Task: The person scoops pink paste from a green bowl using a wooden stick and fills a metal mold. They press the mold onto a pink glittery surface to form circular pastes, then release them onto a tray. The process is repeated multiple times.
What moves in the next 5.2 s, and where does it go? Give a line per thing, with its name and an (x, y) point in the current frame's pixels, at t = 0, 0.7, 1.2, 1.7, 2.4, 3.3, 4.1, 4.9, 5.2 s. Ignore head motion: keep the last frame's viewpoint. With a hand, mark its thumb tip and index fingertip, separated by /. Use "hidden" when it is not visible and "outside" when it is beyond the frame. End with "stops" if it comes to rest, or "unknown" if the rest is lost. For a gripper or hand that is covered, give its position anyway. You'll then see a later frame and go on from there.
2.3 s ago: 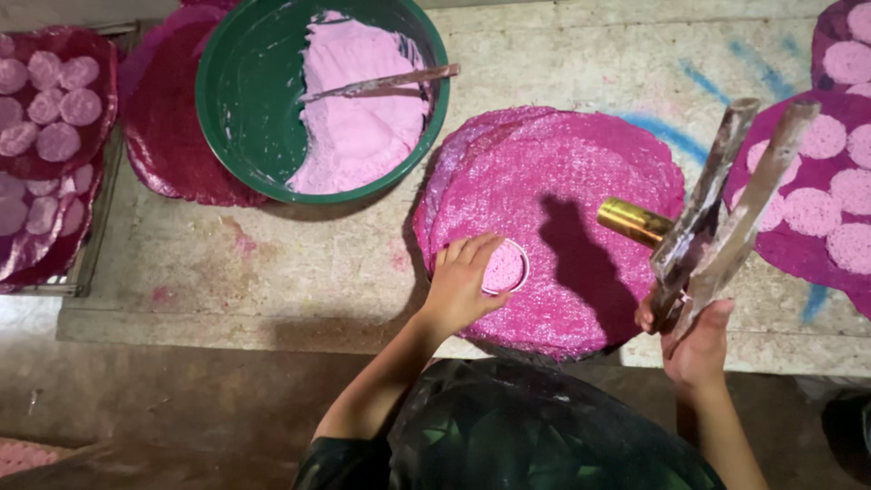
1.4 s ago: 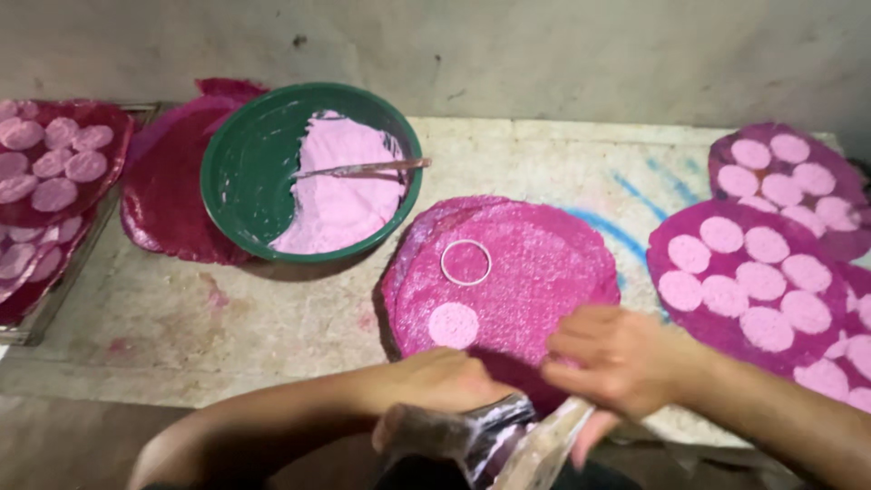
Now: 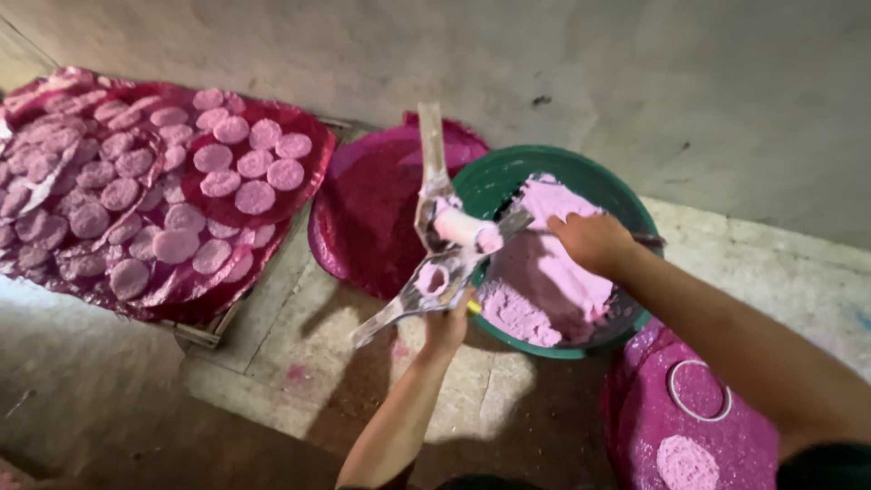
metal dough press with brass barrel and plunger: (442, 252) (456, 257) (446, 226) (463, 231) (488, 239) (530, 312) (524, 322) (498, 268) (444, 244)
wooden-handled spatula: (606, 235) (545, 306) (594, 270) (545, 280) (625, 301) (719, 315) (645, 330) (553, 325) (616, 345)
left hand: (468, 288)/(461, 273) (485, 267)/(474, 253) (467, 237)/(451, 220) (488, 243)/(464, 219) (504, 255)/(475, 210) (544, 334)/(541, 285) (538, 340)/(536, 309) (509, 289)/(497, 258) (478, 267)/(454, 241)
right hand: (569, 240)/(559, 231) (566, 326)/(542, 310) (625, 294)/(597, 276) (558, 307)/(552, 292) (670, 338)/(642, 312) (688, 368)/(660, 341) (634, 381)/(608, 352) (584, 360)/(573, 325) (636, 376)/(615, 350)

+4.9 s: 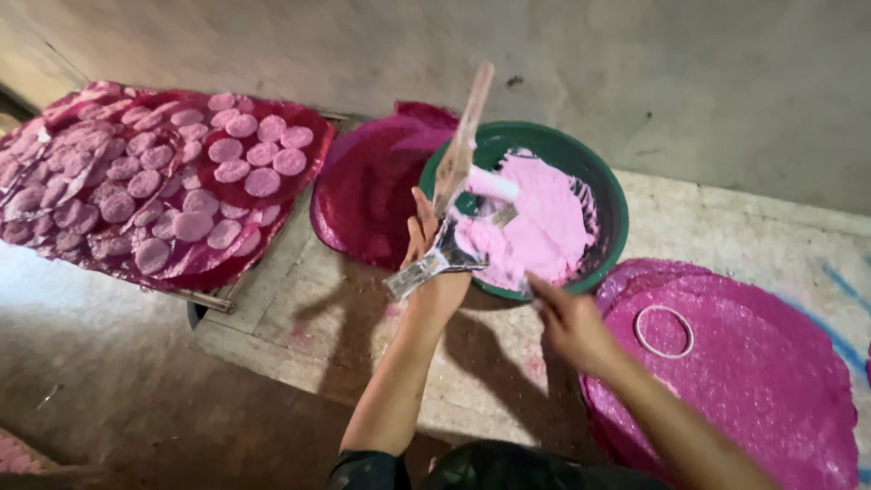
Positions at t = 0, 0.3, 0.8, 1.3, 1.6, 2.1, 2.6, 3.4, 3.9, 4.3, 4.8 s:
metal dough press with brass barrel and plunger: (457, 220) (409, 201) (638, 329) (766, 440) (800, 417) outside outside outside outside (799, 447) (755, 388)
wooden-handled spatula: (531, 293) (591, 311) (497, 229) stops
stack of round glittery pink mats: (721, 374) (721, 374) (721, 374) (721, 374) (721, 374) (709, 373) (715, 361) (696, 369) (742, 357) (763, 346) (763, 346)
left hand: (468, 240)/(455, 211) (439, 220)/(419, 199) (588, 381)/(598, 322) (760, 464)/(763, 432) (828, 470)/(827, 424) (618, 324)/(605, 308) (651, 393)/(659, 348) (599, 375)/(589, 345) (629, 365)/(593, 320) (719, 323)/(774, 301) (646, 281)/(663, 294)
right hand: (537, 302)/(528, 272) (586, 317)/(571, 297) (768, 281)/(732, 207) (819, 466)/(827, 412) outside/(833, 405) outside outside outside outside outside (824, 417)/(798, 449)

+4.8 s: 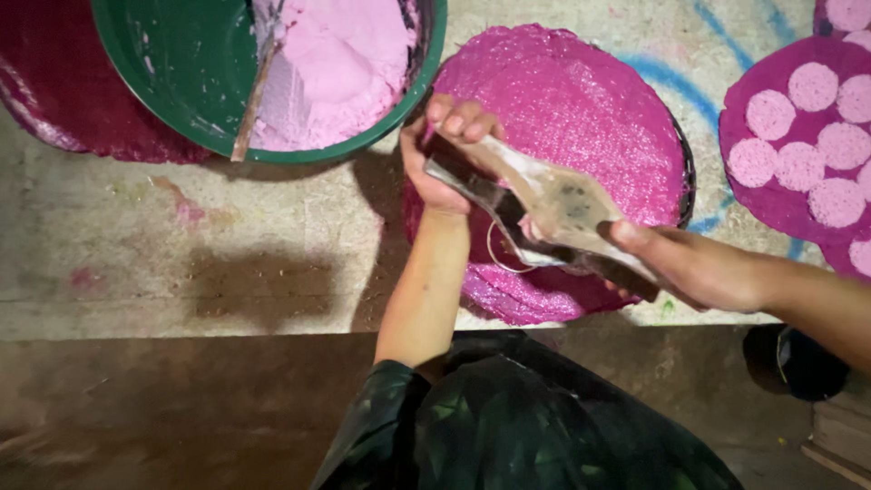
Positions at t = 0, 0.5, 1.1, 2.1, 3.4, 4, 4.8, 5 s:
metal dough press with brass barrel and plunger: (551, 218) (560, 209) (558, 213) (685, 201) (690, 215) (532, 183) (504, 153) (492, 165)
white ring mold: (516, 244) (516, 244) (516, 244) (518, 243) (482, 185) (483, 195) stops
left hand: (412, 116)/(433, 133) (444, 126)/(462, 121) (440, 120)/(463, 125) (513, 282)/(518, 191) (479, 204)/(472, 142) (389, 80)/(441, 94) (382, 71)/(409, 95) (363, 79)/(395, 104)
right hand: (616, 230)/(606, 248) (613, 221)/(620, 262) (608, 223)/(616, 276) (747, 286)/(671, 198) (754, 295)/(660, 229) (591, 186)/(585, 228) (550, 163)/(561, 172) (536, 176)/(539, 186)

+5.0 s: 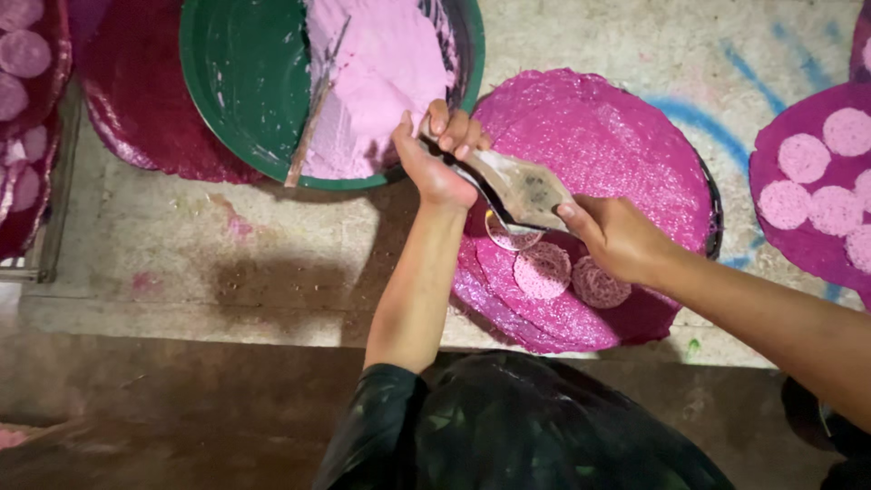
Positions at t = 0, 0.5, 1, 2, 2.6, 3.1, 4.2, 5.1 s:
metal dough press with brass barrel and plunger: (521, 195) (528, 190) (555, 198) (713, 226) (711, 224) (708, 222) (687, 211) (697, 211)
white ring mold: (514, 222) (514, 222) (514, 222) (514, 216) (511, 218) (512, 219) (505, 221) (520, 154)
left hand: (408, 114)/(435, 136) (425, 108)/(449, 130) (473, 159)/(499, 151) (511, 251)/(537, 226) (506, 251)/(529, 230) (509, 255)/(516, 184) (508, 261)/(534, 227) (525, 206)/(518, 108)
right hand: (562, 207)/(566, 218) (578, 197)/(583, 214) (614, 234)/(597, 239) (746, 303)/(680, 263) (741, 299)/(677, 268) (737, 292)/(673, 264) (728, 286)/(669, 251) (730, 288)/(670, 257)

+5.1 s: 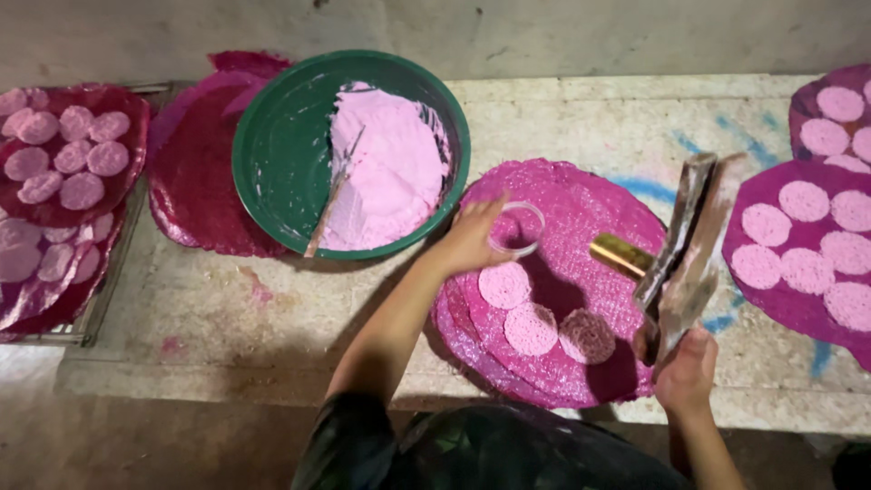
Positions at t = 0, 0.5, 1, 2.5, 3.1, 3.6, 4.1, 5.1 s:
metal dough press with brass barrel and plunger: (670, 272) (511, 422) (353, 417) (247, 307) (232, 313) (207, 317) (239, 224) (229, 253)
wooden-handled spatula: (333, 193) (333, 193) (333, 193) (333, 193) (333, 193) (401, 142) (382, 149) (387, 144)
left hand: (519, 269)/(511, 189) (517, 421)/(547, 393) (349, 413)/(373, 392) (273, 339)/(283, 331) (255, 342)/(269, 336) (235, 334)/(235, 325) (268, 226)/(248, 211) (260, 262)/(241, 214)
right hand: (706, 340)/(655, 317) (571, 463)/(590, 381) (464, 441)/(490, 415) (538, 298)/(522, 281) (488, 266)/(470, 250) (385, 153)/(389, 143) (342, 162)/(358, 160) (339, 182)/(335, 180)

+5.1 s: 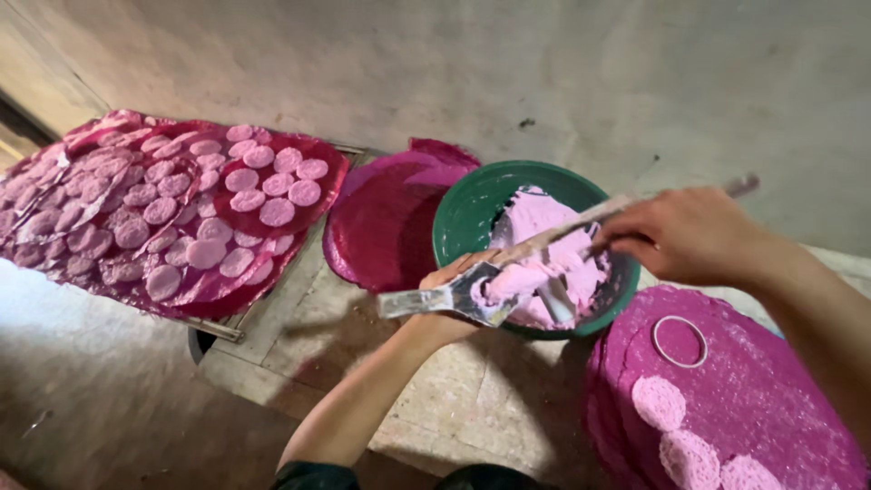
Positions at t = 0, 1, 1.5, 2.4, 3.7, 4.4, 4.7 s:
metal dough press with brass barrel and plunger: (483, 283) (458, 278) (435, 254) (451, 294) (467, 301) (407, 262) (417, 260)
wooden-handled spatula: (626, 234) (485, 270) (501, 309) (561, 318) (578, 318) (510, 327) (494, 330)
left hand: (507, 298)/(508, 255) (476, 294)/(463, 275) (448, 272)/(425, 239) (462, 300)/(448, 270) (480, 319)/(464, 266) (437, 274)/(416, 244) (437, 272)/(419, 241)
right hand: (617, 253)/(601, 250) (545, 318)/(500, 267) (523, 336)/(505, 300) (581, 335)/(553, 307) (526, 324)/(520, 309) (511, 340)/(493, 308) (502, 344)/(490, 314)

